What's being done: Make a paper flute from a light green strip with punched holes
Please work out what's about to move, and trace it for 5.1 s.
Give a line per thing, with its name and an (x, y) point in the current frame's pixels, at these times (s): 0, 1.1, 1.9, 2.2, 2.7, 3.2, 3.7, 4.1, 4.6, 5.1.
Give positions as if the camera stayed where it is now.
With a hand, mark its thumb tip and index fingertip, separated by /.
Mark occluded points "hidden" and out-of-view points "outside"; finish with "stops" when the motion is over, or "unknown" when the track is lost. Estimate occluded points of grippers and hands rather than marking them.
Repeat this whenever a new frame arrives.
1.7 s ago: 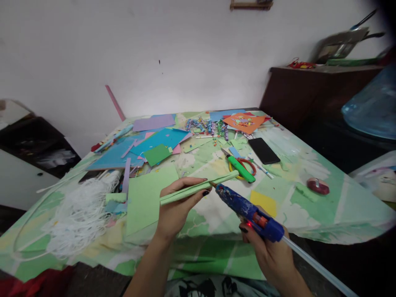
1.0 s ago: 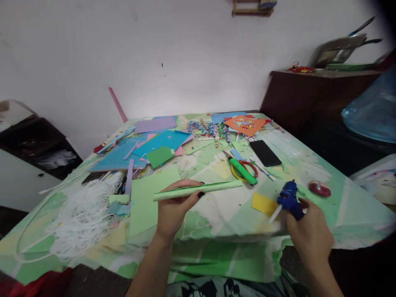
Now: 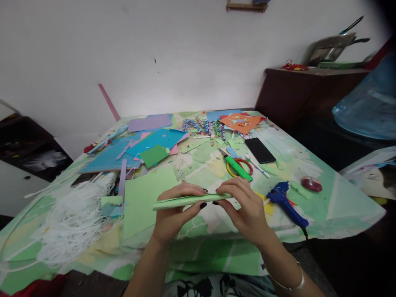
light green paper tube with punched holes: (194, 200) (198, 196) (199, 199) (201, 199) (205, 200) (205, 175) (205, 176) (204, 176) stops
left hand: (204, 202)/(206, 197) (207, 199)/(210, 193) (205, 205)/(204, 195) (202, 203)/(198, 196) (207, 204)/(203, 199) (204, 166)/(204, 155) (203, 155)/(209, 156) (204, 154)/(208, 154) (207, 156)/(208, 157) (207, 157)/(208, 160)
right hand: (221, 198)/(218, 195) (219, 193)/(222, 193) (217, 196)/(221, 195) (218, 196)/(223, 195) (214, 200)/(216, 198) (205, 193)/(203, 181) stops

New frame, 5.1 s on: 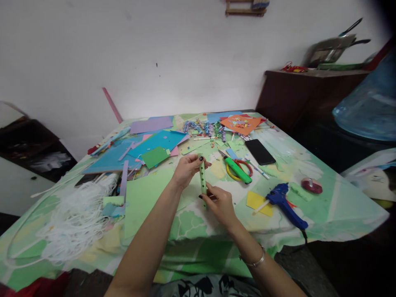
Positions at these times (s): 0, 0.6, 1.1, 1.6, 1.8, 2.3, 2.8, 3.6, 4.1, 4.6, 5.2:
light green paper tube with punched holes: (203, 180) (202, 181) (204, 179) (201, 176) (200, 174) (203, 173) (205, 172) (205, 171) (204, 173) (203, 173) (208, 171)
left hand: (205, 158)/(206, 161) (204, 156)/(206, 158) (207, 178)/(203, 172) (205, 174)/(200, 172) (203, 170)/(198, 169) (209, 183)/(205, 184) (209, 185)/(206, 184) (208, 188)/(208, 188) (207, 184)/(207, 185) (204, 184)/(204, 182) (206, 189)/(206, 185)
right hand: (203, 194)/(202, 184) (203, 195)/(201, 184) (203, 194)/(205, 192) (203, 199)/(204, 191) (204, 199)/(206, 194) (207, 198)/(208, 192) (210, 196)/(207, 189) (208, 197)/(207, 191) (207, 199)/(206, 192) (207, 199)/(206, 192) (209, 196)/(208, 190)

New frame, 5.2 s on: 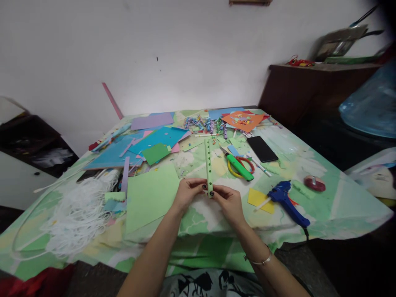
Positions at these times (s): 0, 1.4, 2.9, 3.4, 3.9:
light green paper tube with punched holes: (209, 167) (208, 169) (201, 158) (198, 160) (207, 165)
left hand: (208, 186)/(208, 182) (211, 198)/(211, 200) (203, 179)/(204, 183) (202, 171)/(202, 175) (205, 188)/(199, 191)
right hand: (211, 193)/(210, 187) (211, 195)/(210, 190) (201, 134)/(197, 133) (200, 139)/(199, 137) (211, 156)/(210, 154)

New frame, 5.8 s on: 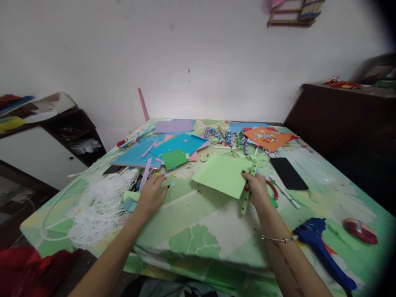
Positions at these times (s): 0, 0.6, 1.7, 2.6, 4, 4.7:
light green paper tube with punched holes: (249, 187) (245, 191) (241, 195) (245, 191) (261, 176) (205, 194)
square light green paper sheet: (223, 174) (216, 182) (212, 185) (217, 181) stops
teal paper sheet: (179, 145) (179, 138) (165, 142) (159, 142) stops
notched light green paper sheet: hidden hidden (183, 144) (178, 125) (213, 184) (212, 182)
left hand: (167, 186)/(168, 178) (168, 148)/(167, 146) (176, 154)/(176, 149) (171, 120)/(172, 127) (178, 198)/(182, 188) (176, 191)/(177, 179)
right hand: (240, 173)/(244, 175) (237, 179)/(241, 180) (234, 185)/(233, 181) (238, 179)/(236, 177) (253, 175)/(255, 171) (204, 194)/(195, 193)

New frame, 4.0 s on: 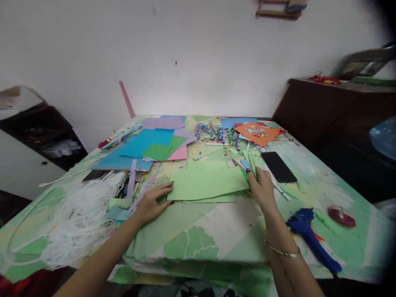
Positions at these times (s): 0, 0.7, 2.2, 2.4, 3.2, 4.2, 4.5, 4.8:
light green paper tube with punched holes: (254, 172) (200, 194) (229, 175) (228, 176) (230, 174) stops
blue hot glue gun: (306, 230) (306, 230) (306, 230) (306, 230) (306, 230) (308, 231) (308, 232) (345, 220)
notched light green paper sheet: (207, 183) (206, 182) (154, 147) (157, 150) stops
narrow light green paper strip: (209, 155) (209, 155) (209, 155) (209, 155) (210, 149) (213, 197) (219, 198) (219, 198)
left hand: (172, 201)/(174, 190) (169, 194)/(169, 181) (145, 173)/(136, 173) (152, 165)/(130, 153) (193, 153)/(192, 154) (188, 202)/(184, 184) (193, 199)/(189, 188) (190, 197)/(188, 188)
right hand: (247, 172)/(248, 168) (198, 194)/(189, 194) (223, 182)/(228, 175) (221, 185)/(226, 175) (229, 178)/(229, 177) (275, 208)/(277, 202) (314, 247)/(314, 236) (353, 237)/(353, 222)

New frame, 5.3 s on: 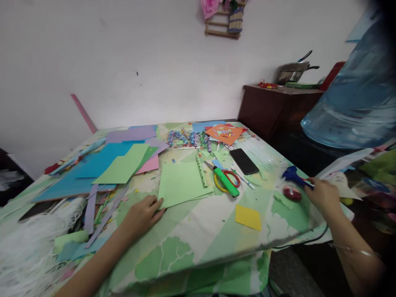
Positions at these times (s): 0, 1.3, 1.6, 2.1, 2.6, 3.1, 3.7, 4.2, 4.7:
narrow light green paper strip: (187, 199) (185, 216) (185, 214) (184, 213) (185, 210) (226, 216) (191, 219) (187, 222) (178, 267)
left hand: (163, 208)/(163, 203) (184, 227)/(185, 227) (184, 224)/(184, 226) (185, 218)/(183, 222) (180, 215)/(180, 219) (188, 237)/(188, 236) unknown

